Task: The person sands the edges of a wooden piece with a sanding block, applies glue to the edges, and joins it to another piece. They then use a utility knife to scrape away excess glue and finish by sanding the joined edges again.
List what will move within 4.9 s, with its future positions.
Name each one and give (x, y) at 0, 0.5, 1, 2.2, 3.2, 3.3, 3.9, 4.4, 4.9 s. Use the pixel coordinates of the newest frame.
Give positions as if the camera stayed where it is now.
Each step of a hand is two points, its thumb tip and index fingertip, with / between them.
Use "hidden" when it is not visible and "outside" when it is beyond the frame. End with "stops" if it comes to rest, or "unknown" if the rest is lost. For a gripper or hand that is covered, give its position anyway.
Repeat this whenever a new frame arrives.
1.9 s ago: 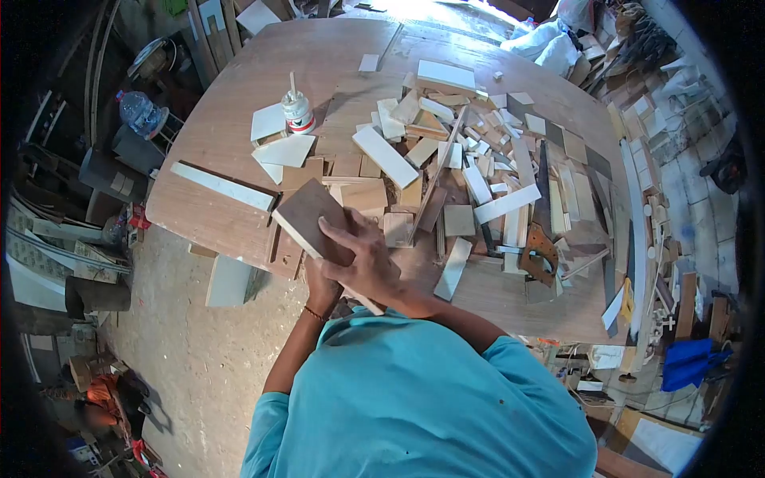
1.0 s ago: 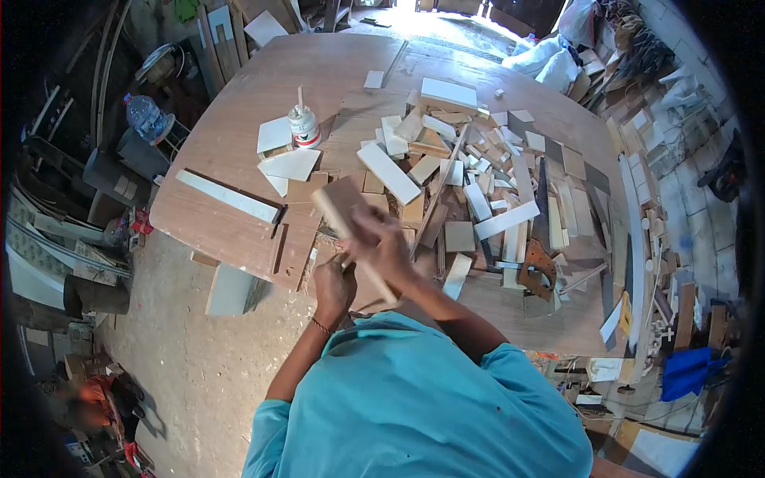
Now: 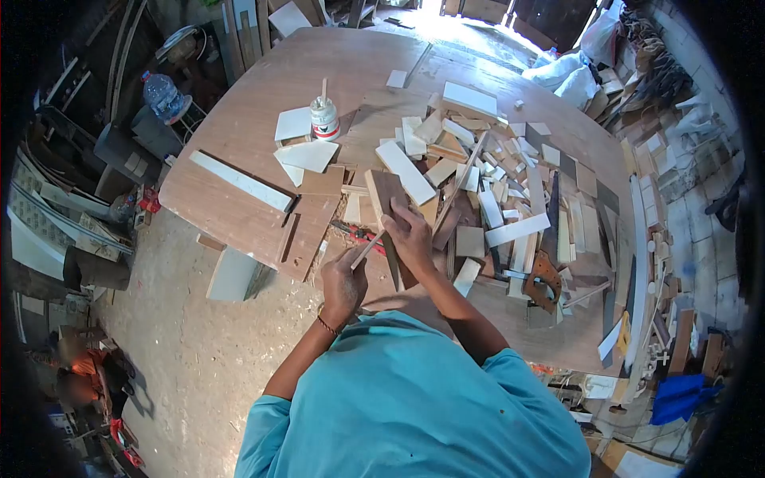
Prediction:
wooden sanding block with reddish sandpaper: (393, 225) (362, 236) (338, 244) (351, 262) (363, 252) (368, 243) (358, 237) (357, 277) (343, 272)
small square plywood piece: (367, 250) hidden hidden (334, 250) (320, 228) (332, 223) (322, 260) (307, 275) (299, 275)
left hand: (363, 257)/(366, 244) (367, 250)/(367, 244) (352, 263)/(352, 250) (328, 237)/(325, 230) (298, 231)/(300, 226) (310, 236)/(312, 231) (309, 268)/(312, 259) (293, 280)/(297, 277) (286, 279)/(284, 281)
right hand: (384, 220)/(395, 203) (364, 238)/(374, 210) (346, 255)/(354, 223) (374, 263)/(373, 236) (394, 228)/(374, 230) (398, 217)/(378, 218) (377, 217)/(363, 217) (368, 298)/(360, 273) (355, 252)/(358, 236)

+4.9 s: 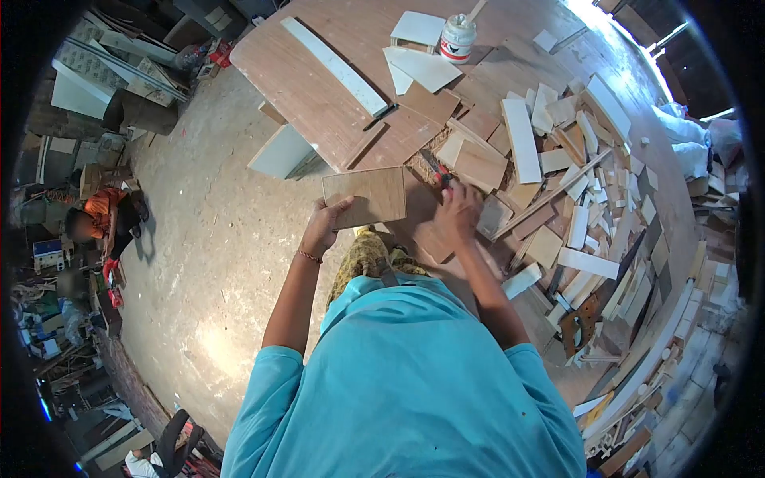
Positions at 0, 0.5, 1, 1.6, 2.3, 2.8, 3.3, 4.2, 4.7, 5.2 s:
small square plywood piece: (365, 197) (383, 190) (395, 188) stops
red utility knife: (443, 179) (450, 190) (433, 216) (427, 217) (426, 215) (429, 221) (433, 230) (428, 213) (431, 217) (427, 208)
left hand: (348, 196)/(344, 195) (376, 194)/(370, 190) (387, 192)/(391, 184) stops
right hand: (436, 198)/(447, 184) (448, 204)/(456, 194) (434, 224)/(439, 225) (429, 226)/(430, 224) (424, 226)/(431, 223) (430, 231)/(435, 224) (433, 238)/(439, 233) (424, 226)/(434, 217) (427, 226)/(435, 224) (428, 226)/(433, 216)

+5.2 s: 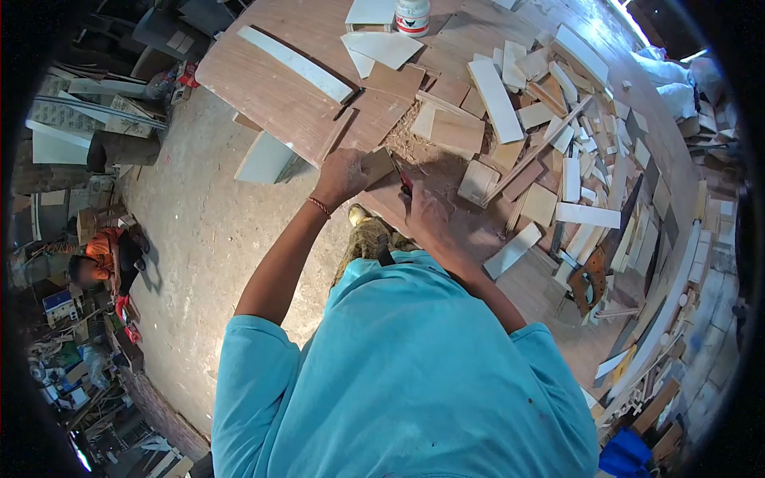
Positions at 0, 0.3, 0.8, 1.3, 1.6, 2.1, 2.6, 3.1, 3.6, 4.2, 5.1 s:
small square plywood piece: (372, 166) (373, 168) (372, 168) (371, 166) (371, 166) (372, 166) (373, 168) (373, 169) (375, 171) (361, 167) (336, 191)
red utility knife: (406, 184) (409, 180) (409, 189) (413, 199) (406, 186) (407, 185) (409, 189) (410, 191) (409, 194) (423, 195) (473, 138)
left hand: (365, 172)/(365, 166) (362, 172)/(364, 164) (364, 174)/(364, 166) (362, 169)/(362, 163) (362, 169)/(364, 163) (361, 172)/(364, 166) (364, 173)/(367, 164) (366, 173)/(365, 167) (368, 176)/(366, 170) (353, 169)/(347, 164) (326, 199)/(327, 194)
right hand: (411, 202)/(416, 191) (409, 200)/(414, 192) (413, 206)/(416, 193) (417, 209)/(421, 196) (408, 198)/(413, 191) (413, 200)/(417, 196) (414, 205)/(418, 197) (414, 205)/(418, 196) (415, 204)/(419, 199) (426, 202)/(433, 194) (398, 217)/(410, 175)

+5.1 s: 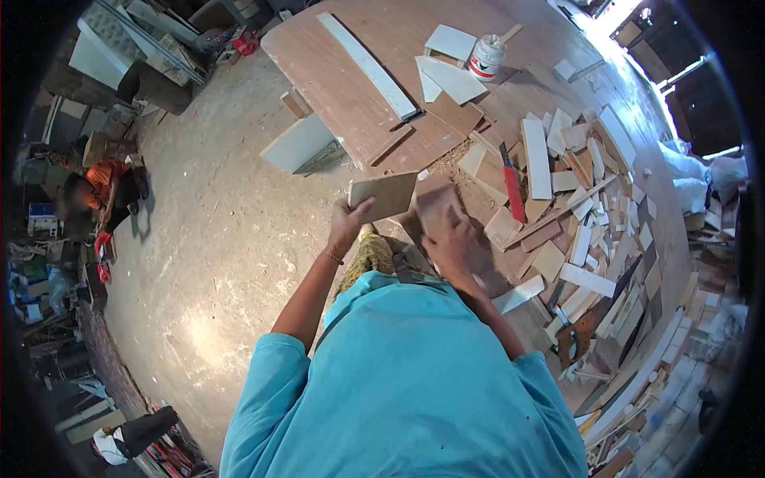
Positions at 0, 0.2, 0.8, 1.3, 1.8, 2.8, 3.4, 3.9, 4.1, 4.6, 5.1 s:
wooden sanding block with reddish sandpaper: (445, 221) (447, 205) (416, 200) (422, 191) (437, 197) (437, 198) (454, 202) (443, 215) (465, 203) (473, 217) (447, 222)
small square plywood piece: (382, 196) (406, 210) (400, 219) (401, 212) (409, 221) (411, 206) (420, 215) (432, 216) (437, 217) (444, 224) (435, 221)
left hand: (372, 201)/(372, 197) (395, 213)/(394, 207) (410, 223)/(402, 219) (410, 217)/(400, 215) (406, 221)/(398, 220) (414, 215)/(415, 202) (414, 221)/(417, 208) (428, 227)/(435, 217) (427, 226)/(434, 216) (432, 234)/(442, 220) (431, 238)/(438, 227)
right hand: (428, 238)/(451, 203) (440, 209)/(456, 184) (412, 215)/(424, 183) (415, 212)/(428, 181) (423, 216)/(431, 185) (428, 212)/(435, 180) (437, 211)/(447, 182) (440, 224)/(449, 192) (453, 211)/(463, 186) (460, 220)/(471, 196) (439, 236)/(447, 207)

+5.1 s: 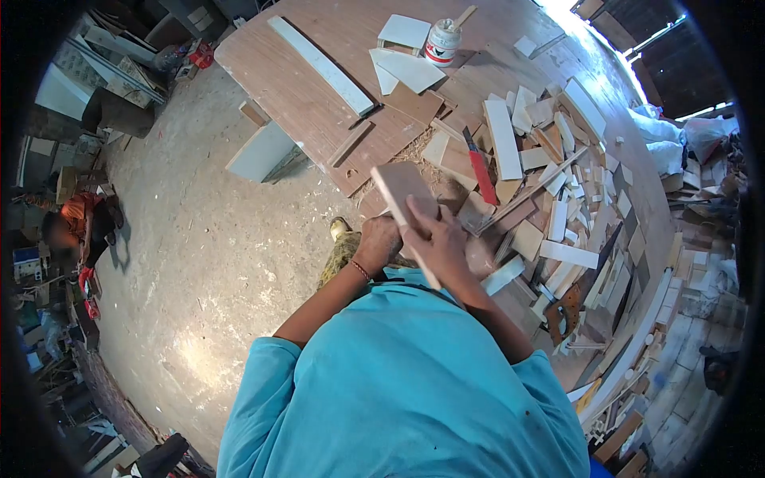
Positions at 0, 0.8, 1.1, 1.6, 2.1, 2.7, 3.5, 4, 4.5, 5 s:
wooden sanding block with reddish sandpaper: (412, 219) (404, 189) (416, 175) (422, 166) (417, 177) (411, 199) (397, 202) (403, 195) (433, 178) (429, 167)
small square plywood piece: (403, 217) (386, 215) (392, 210) (395, 204) (395, 211) hidden hidden (391, 226) (410, 212) (406, 205)
left hand: (401, 234)/(407, 222) (387, 217)/(393, 204) (389, 218)/(391, 208) (389, 215)/(394, 202) (389, 218)/(398, 202) (393, 225)/(403, 210) (385, 236)/(396, 217) (389, 236)/(398, 216) (393, 234)/(398, 218) (396, 217)/(401, 204)
right hand: (407, 232)/(413, 201) (396, 201)/(404, 170) (403, 189)/(412, 159) (408, 175)/(419, 147) (409, 189)/(418, 160) (408, 213)/(414, 183) (399, 214)/(404, 185) (406, 209)/(411, 181) (415, 189)/(422, 165) (415, 179)/(422, 151)

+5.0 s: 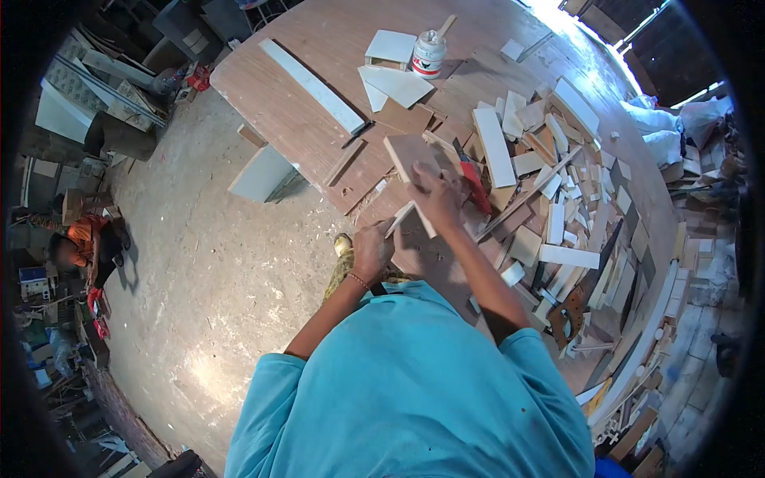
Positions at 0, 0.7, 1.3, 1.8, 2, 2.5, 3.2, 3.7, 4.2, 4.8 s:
wooden sanding block with reddish sandpaper: (418, 182) (392, 188) (400, 174) (365, 183) (411, 177) (364, 182) (389, 177) (376, 190) (406, 186) (394, 206)
small square plywood piece: (399, 220) (386, 228) (385, 217) (385, 247) (393, 241) (383, 250) (388, 234) (386, 228) (385, 222) (385, 232)
left hand: (391, 232)/(395, 219) (389, 233)/(388, 226) (384, 227)/(379, 225) (392, 244)/(389, 233) (387, 246)/(386, 235) (392, 232)/(388, 225) (394, 229)/(390, 219) (387, 227)/(383, 214) (384, 231)/(377, 222) (383, 234)/(387, 221)
right hand: (406, 194)/(411, 166) (395, 202)/(401, 172) (392, 190)/(399, 162) (375, 215)/(373, 183) (399, 201)/(404, 171) (374, 219)/(371, 184) (384, 213)/(390, 179) (378, 216)/(382, 183) (396, 204)/(402, 176) (398, 222)/(401, 191)

